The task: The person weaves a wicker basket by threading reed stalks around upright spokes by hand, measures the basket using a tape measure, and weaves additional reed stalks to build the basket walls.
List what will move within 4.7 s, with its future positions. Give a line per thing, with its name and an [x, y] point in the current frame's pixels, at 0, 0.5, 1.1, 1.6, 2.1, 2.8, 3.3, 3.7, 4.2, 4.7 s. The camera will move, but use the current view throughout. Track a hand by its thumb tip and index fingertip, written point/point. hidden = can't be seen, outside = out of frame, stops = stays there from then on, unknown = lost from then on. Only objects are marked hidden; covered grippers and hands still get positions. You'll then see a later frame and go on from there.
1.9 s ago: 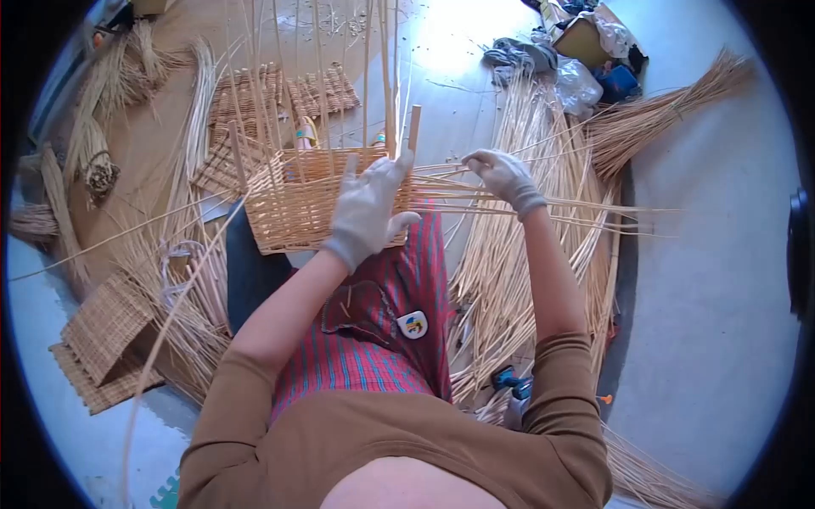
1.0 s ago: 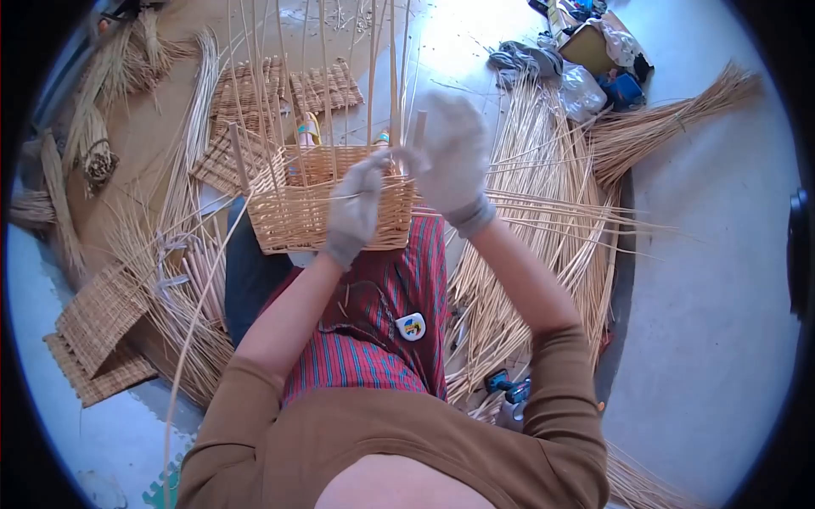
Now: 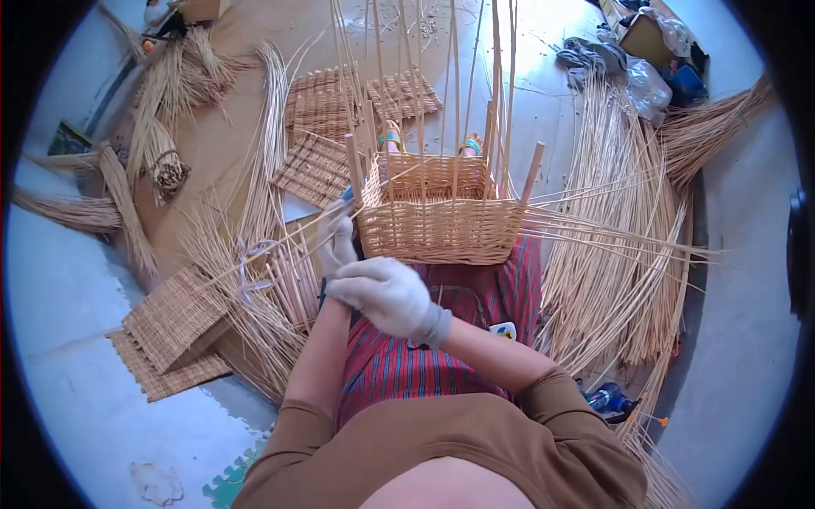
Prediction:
wicker basket: [439, 210] [430, 209] [433, 216] [437, 222] [429, 214] [432, 216] [416, 208] [415, 208] [434, 208] [461, 206]
left hand: [355, 217]/[348, 206] [399, 246]/[398, 213] [397, 236]/[404, 203] [394, 236]/[396, 204] [460, 231]/[463, 184] [356, 241]/[347, 220] [380, 212]/[371, 204] [371, 204]/[355, 192] [441, 224]/[447, 190] [431, 240]/[424, 216]
right hand: [353, 301]/[336, 286] [469, 189]/[470, 183] [436, 204]/[440, 197] [418, 195]/[417, 186] [464, 136]/[475, 94] [346, 279]/[336, 261] [429, 200]/[428, 188] [471, 191]/[475, 179] [524, 184]/[534, 168] [404, 169]/[414, 136]

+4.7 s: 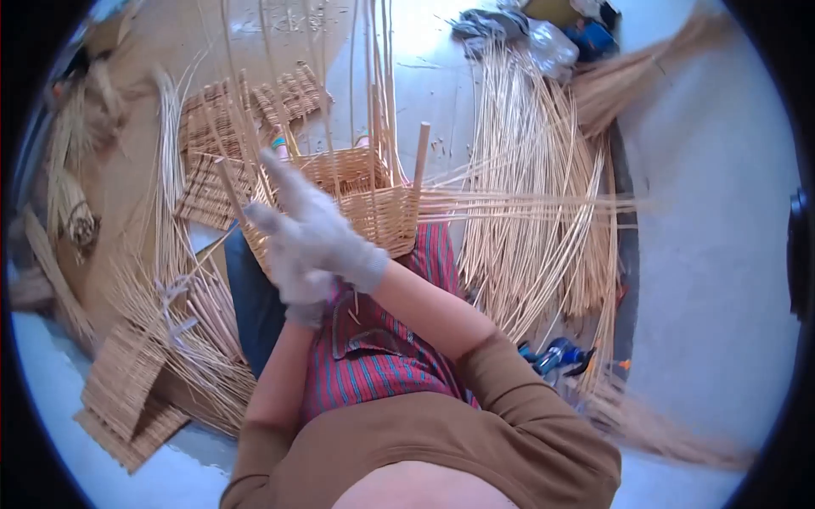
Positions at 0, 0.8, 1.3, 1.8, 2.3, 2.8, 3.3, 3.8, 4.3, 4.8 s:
wicker basket: [341, 207] [332, 221] [311, 219] [313, 219] [312, 219] [308, 211] [298, 218] [306, 221] [313, 223] [325, 219]
left hand: [323, 247]/[310, 224] [261, 241]/[243, 225] [272, 244]/[260, 223] [298, 242]/[292, 204] [340, 229]/[346, 200] [269, 228]/[235, 191] [264, 229]/[257, 212] [275, 206]/[258, 216] [304, 226]/[283, 190] [318, 212]/[302, 196]
right hand: [266, 185]/[280, 143] [247, 160]/[253, 134] [352, 191]/[349, 187] [398, 183]/[391, 180] [450, 212]/[455, 191] [205, 309]/[191, 300] [315, 191]/[306, 180] [383, 203]/[377, 197] [372, 181]/[372, 171] [381, 212]/[379, 190]

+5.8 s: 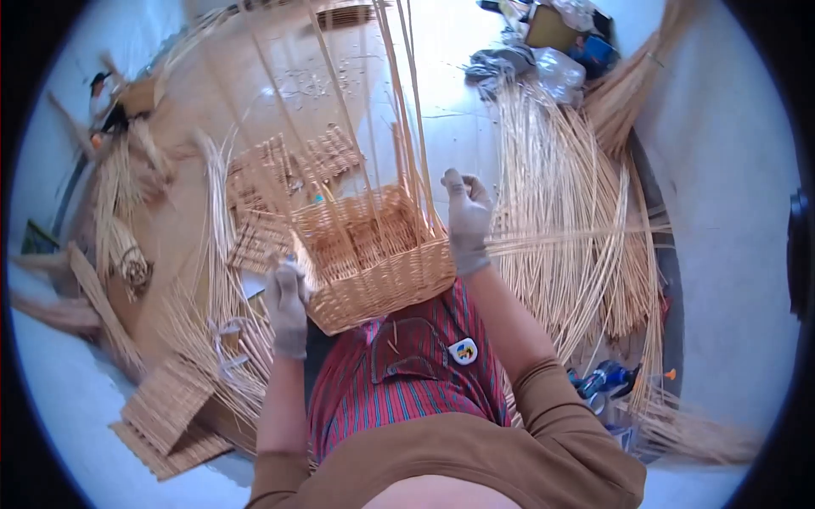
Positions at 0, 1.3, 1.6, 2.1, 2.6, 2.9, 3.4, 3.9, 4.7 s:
wicker basket: [372, 258] [391, 229] [375, 216] [389, 198] [414, 212] [414, 208] [412, 195] [353, 210] [354, 241]
left hand: [281, 267]/[298, 274] [290, 248]/[269, 220] [459, 188]/[464, 129] [321, 118]/[337, 109] [351, 157]/[358, 162] [333, 162]/[338, 164] [325, 148]/[330, 152] [253, 157]/[274, 159] [262, 197]/[276, 200]
right hand: [449, 162]/[448, 169] [502, 159]/[504, 154] [490, 206]/[488, 181] [461, 139]/[452, 158] [473, 152]/[454, 167] [481, 144]/[451, 162] [474, 143]/[458, 158] [437, 171]/[426, 183] [405, 287]/[389, 232]

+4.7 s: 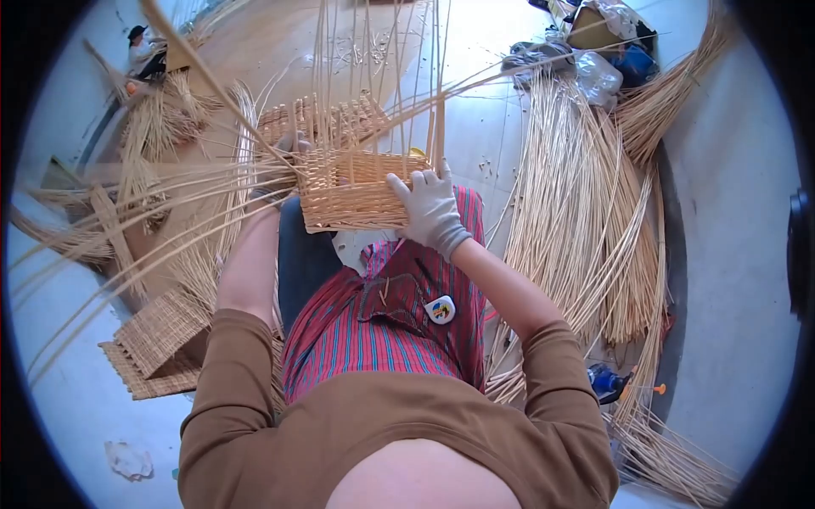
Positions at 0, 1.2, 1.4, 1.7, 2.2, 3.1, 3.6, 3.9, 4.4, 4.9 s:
wicker basket: [363, 188] [356, 187] [356, 188] [363, 191] [381, 193] [370, 185] [361, 179] [360, 181] [367, 183] [372, 186]
white tape measure: [439, 309] [439, 309] [439, 309] [439, 309] [439, 309] [356, 193] [309, 127] [334, 122] [375, 117] [468, 117]
left hand: [283, 134]/[296, 139] [428, 212]/[415, 157] [412, 213]/[399, 162] [284, 137]/[254, 123] [277, 296]/[290, 284] [303, 252]/[305, 261] [289, 138]/[296, 111] [284, 142]/[289, 112] [278, 135]/[288, 128] [277, 132]/[286, 125]
right hand: [400, 231]/[393, 175] [440, 150]/[428, 162] [449, 143]/[432, 156] [427, 144]/[419, 158] [457, 183]/[449, 188] [409, 252]/[426, 251] [301, 131]/[311, 127] [283, 134]/[294, 117] [355, 118]/[378, 112] [457, 114]/[474, 117]

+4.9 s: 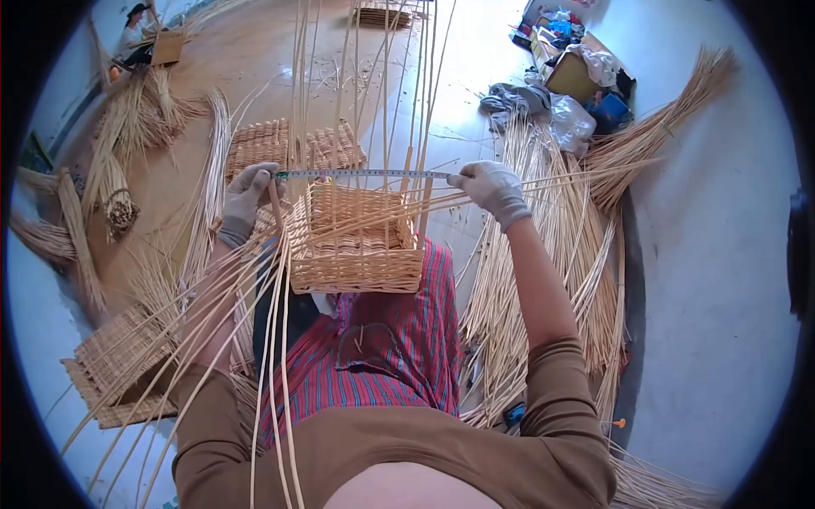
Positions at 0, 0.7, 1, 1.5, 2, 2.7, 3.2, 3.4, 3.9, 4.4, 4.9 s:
white tape measure: [458, 179] [431, 321] [419, 374] stops
left hand: [263, 173]/[272, 166] [295, 291]/[283, 270] [270, 313]/[272, 295] [221, 285]/[236, 265] [314, 261]/[290, 236] [312, 256]/[299, 234] [301, 257]/[293, 240] [302, 256]/[286, 234] [305, 258]/[289, 237] [301, 260]/[290, 244] [349, 247]/[345, 257]
right hand: [450, 178]/[464, 180] [379, 371]/[376, 351] [266, 401]/[250, 382] [394, 254]/[382, 267] [398, 244]/[397, 238] [363, 212]/[375, 183] [300, 178]/[308, 140] [304, 166]/[332, 121] [302, 188]/[338, 165] [421, 236]/[408, 230] [375, 206]/[377, 187]

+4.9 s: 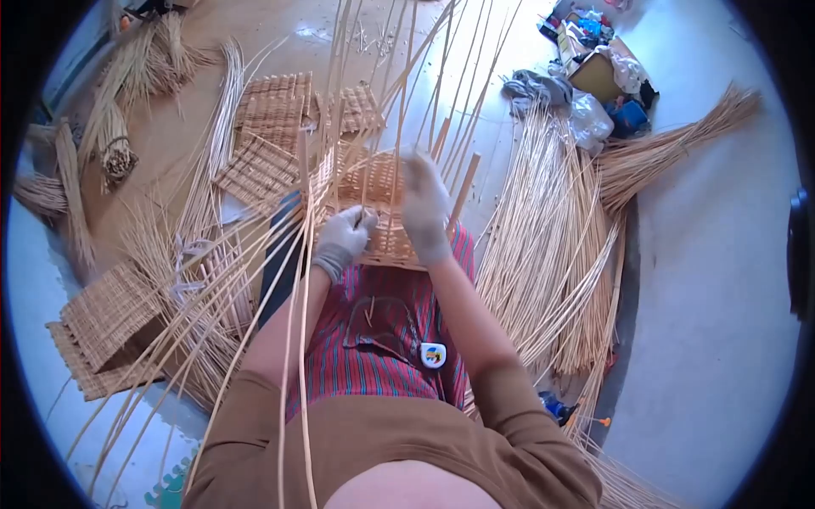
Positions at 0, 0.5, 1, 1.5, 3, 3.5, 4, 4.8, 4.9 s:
left hand: [375, 214]/[369, 224] [387, 198]/[365, 200] [423, 219]/[418, 189] [317, 255]/[305, 228] [355, 221]/[344, 213] [347, 210]/[343, 218] [353, 214]/[343, 216] [392, 216]/[389, 205] [401, 218]/[395, 221]
right hand: [415, 175]/[421, 155] [468, 224]/[462, 217] [465, 171]/[490, 144] [325, 172]/[362, 149] [435, 241]/[437, 236] [389, 163]/[414, 126] [436, 206]/[437, 197] [469, 234]/[470, 227] [456, 206]/[461, 189]

